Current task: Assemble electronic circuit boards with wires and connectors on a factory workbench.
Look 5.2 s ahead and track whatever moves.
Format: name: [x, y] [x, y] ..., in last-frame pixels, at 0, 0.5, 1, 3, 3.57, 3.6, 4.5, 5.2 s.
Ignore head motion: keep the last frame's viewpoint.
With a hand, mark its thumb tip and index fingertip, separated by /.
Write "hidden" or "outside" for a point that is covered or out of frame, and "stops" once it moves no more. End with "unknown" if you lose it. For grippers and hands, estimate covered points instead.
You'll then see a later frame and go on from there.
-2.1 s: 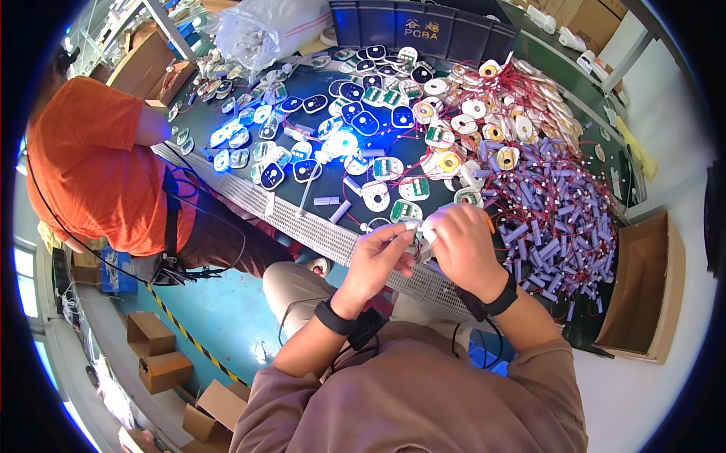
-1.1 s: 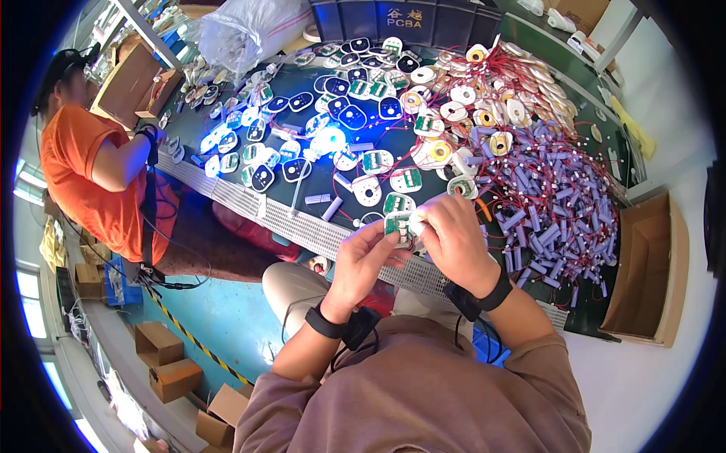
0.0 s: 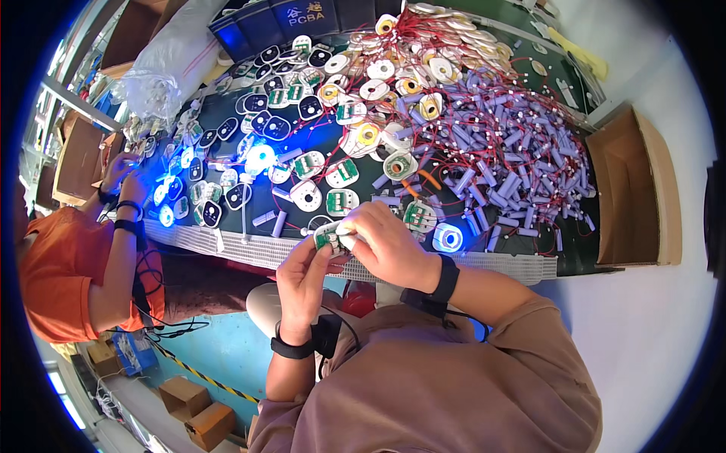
white oval circuit board assembly with wired LED, pump and battery: [332, 238] [353, 232] [371, 235] [365, 233] [362, 233] [362, 233] [222, 434] [224, 436]
left hand: [324, 248]/[328, 232] [336, 246]/[343, 227] [351, 249]/[359, 231] [346, 246]/[352, 230] [343, 246]/[350, 231] [343, 246]/[350, 231] [214, 444]/[208, 419] [227, 443]/[221, 436]
right hand: [356, 243]/[350, 226] [455, 202]/[441, 189] [465, 183]/[444, 171] [459, 184]/[439, 172] [458, 183]/[438, 174] [459, 183]/[438, 174] [324, 295]/[305, 271] [319, 251]/[290, 239]

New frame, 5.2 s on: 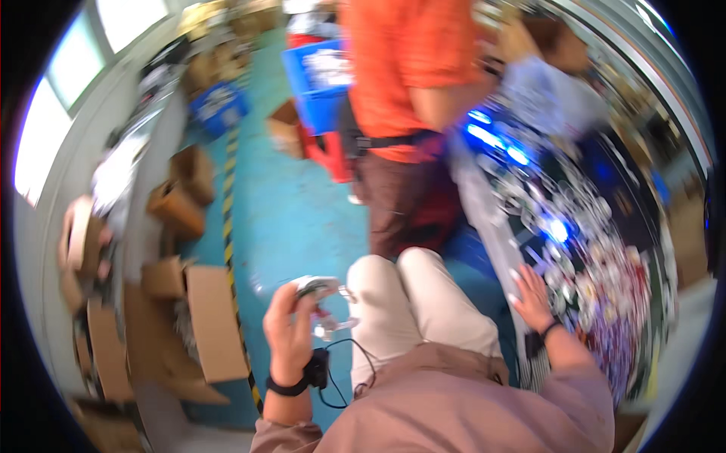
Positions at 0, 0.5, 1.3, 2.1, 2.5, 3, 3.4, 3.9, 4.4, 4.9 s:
white oval circuit board assembly with wired LED, pump and battery: [315, 289] [256, 242] [133, 106] [117, 91] [120, 83] [127, 73] [124, 73] [114, 80] [109, 86] [107, 89]
left hand: [305, 296]/[307, 283] [242, 248]/[250, 244] [124, 107]/[131, 110] [112, 90]/[116, 93] [116, 83]/[119, 85] [123, 73]/[125, 76] [120, 74]/[122, 76] [111, 81]/[112, 83] [106, 86]/[107, 89] [105, 89]/[105, 90]
right hand: [515, 300]/[517, 275] [516, 287]/[513, 264] [489, 240]/[481, 221] [364, 158]/[355, 152] [318, 123]/[314, 121] [282, 98]/[278, 101] [250, 76]/[250, 78] [228, 81]/[229, 84] [228, 88]/[229, 91] [184, 71]/[184, 73]

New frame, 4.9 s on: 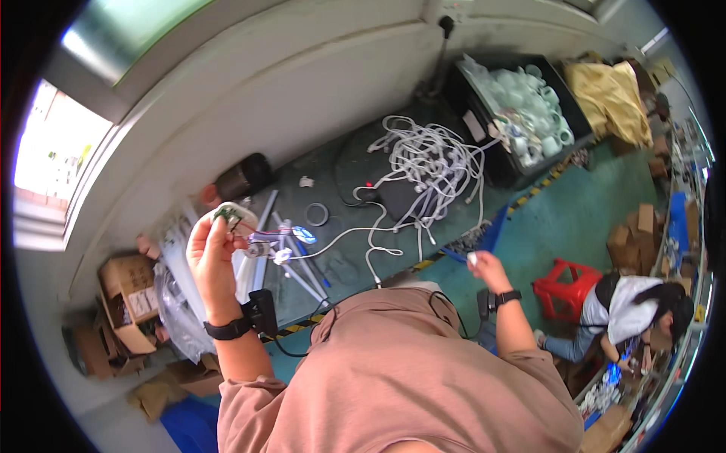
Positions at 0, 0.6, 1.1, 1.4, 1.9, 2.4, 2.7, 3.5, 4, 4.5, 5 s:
white oval circuit board assembly with wired LED, pump and battery: [233, 219] [269, 222] [249, 245] [212, 259] [276, 254] [337, 244] [342, 244] [342, 246] [345, 239] [334, 211] [336, 197]
white charging cable: [370, 260] [370, 260] [370, 260] [373, 257] [364, 240] [340, 229] [344, 233] [349, 238] [349, 234] [345, 207] [349, 200]
left hand: [220, 221]/[228, 211] [268, 218]/[269, 210] [246, 248]/[242, 240] [209, 268]/[207, 259] [267, 260]/[268, 250] [324, 245]/[323, 232] [332, 246]/[329, 237] [338, 247]/[334, 239] [340, 241]/[337, 234] [318, 198]/[313, 197] [279, 287]/[270, 282]
right hand: [475, 260]/[471, 258] [449, 241]/[446, 236] [407, 262]/[403, 260] [383, 280]/[377, 281] [363, 246]/[355, 242] [349, 229]/[343, 225] [355, 230]/[345, 226] [358, 234]/[352, 229] [357, 232]/[352, 229] [344, 207]/[341, 207] [355, 199]/[354, 183]

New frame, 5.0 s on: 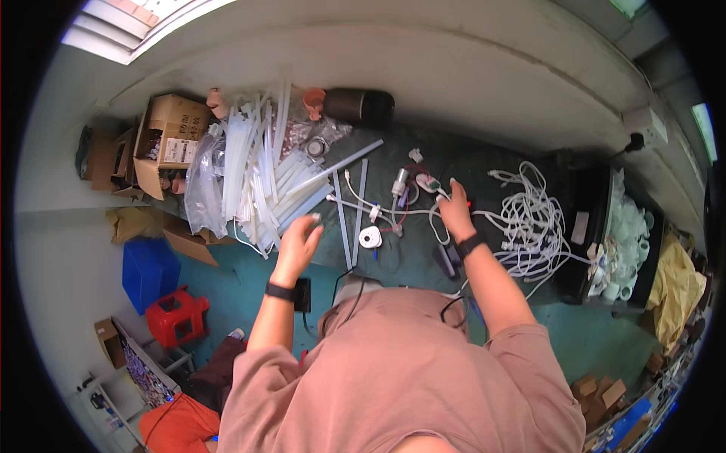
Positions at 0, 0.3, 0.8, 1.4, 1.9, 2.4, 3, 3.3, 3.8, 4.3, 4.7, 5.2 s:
white oval circuit board assembly with wired LED, pump and battery: hidden hidden hidden hidden hidden [187, 417] [187, 417] [187, 417] [192, 420] [191, 421] [150, 430] [138, 419]
left hand: [321, 231]/[315, 220] [297, 290]/[293, 280] [258, 348]/[258, 342] [217, 355]/[219, 352] [153, 356]/[154, 354] [145, 371]/[146, 371] [160, 378]/[162, 380] [159, 374]/[162, 376] [160, 361]/[163, 363] [157, 355]/[160, 356] [153, 357]/[156, 360] [146, 384]/[148, 385]
right hand: [441, 198]/[450, 183] [454, 236]/[446, 222] [294, 312]/[287, 305] [244, 239]/[245, 236] [143, 316]/[143, 317] [138, 379]/[139, 382] [173, 405]/[176, 408] [184, 405]/[186, 409] [194, 418]/[197, 420] [192, 424]/[195, 426] [149, 428]/[152, 433] [138, 418]/[141, 421]

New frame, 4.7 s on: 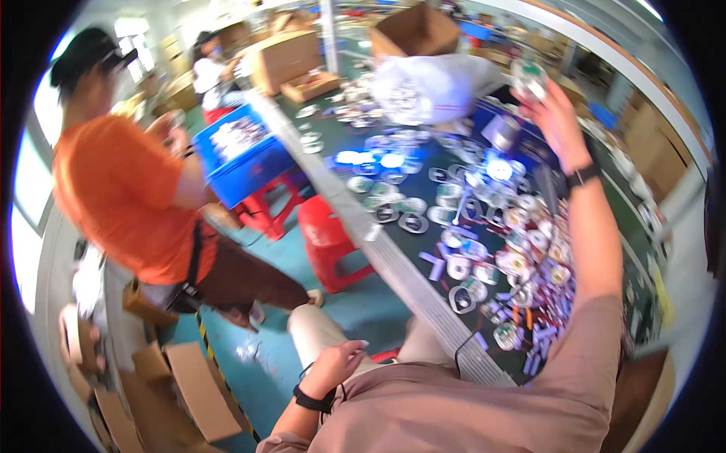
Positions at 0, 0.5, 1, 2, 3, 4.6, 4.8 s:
white oval circuit board assembly with wired LED, pump and battery: [529, 79] [554, 97] [480, 148] [445, 96] [427, 98] [414, 107] [413, 111]
left hand: [364, 355]/[365, 345] [417, 284]/[420, 278] [472, 143]/[475, 149] [438, 87]/[442, 93] [419, 87]/[422, 94] [407, 101]/[409, 110] [406, 101]/[408, 110]
right hand: [541, 90]/[531, 76] [566, 109]/[552, 96] [494, 159]/[483, 147] [498, 166]/[488, 160] [498, 166]/[486, 159] unknown

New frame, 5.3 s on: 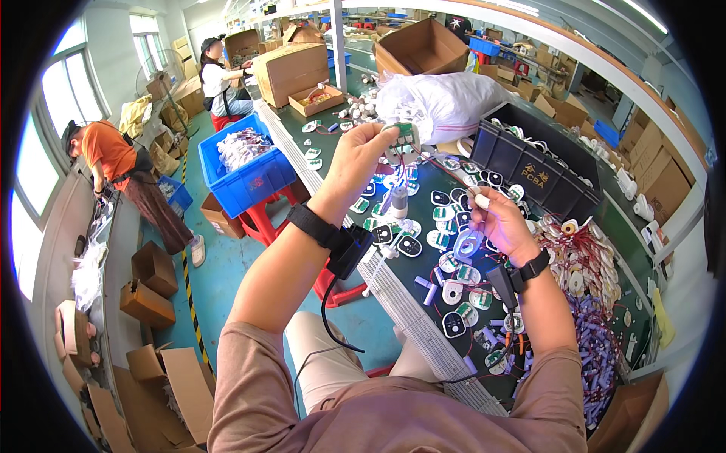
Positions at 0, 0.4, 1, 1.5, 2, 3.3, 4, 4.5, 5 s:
white oval circuit board assembly with wired LED, pump and battery: [403, 138] [402, 139] [401, 141] [398, 135] [376, 119] [238, 172] hidden hidden hidden
white oval circuit board with red wires and battery: hidden hidden hidden hidden hidden hidden [515, 266] [591, 217] [571, 179]
left hand: [395, 130]/[399, 139] [393, 130]/[396, 140] [391, 131]/[396, 138] [389, 127]/[393, 135] [366, 111]/[372, 117] [236, 158]/[238, 161] [359, 215]/[361, 200] [357, 243]/[362, 236] [397, 250]/[403, 244]

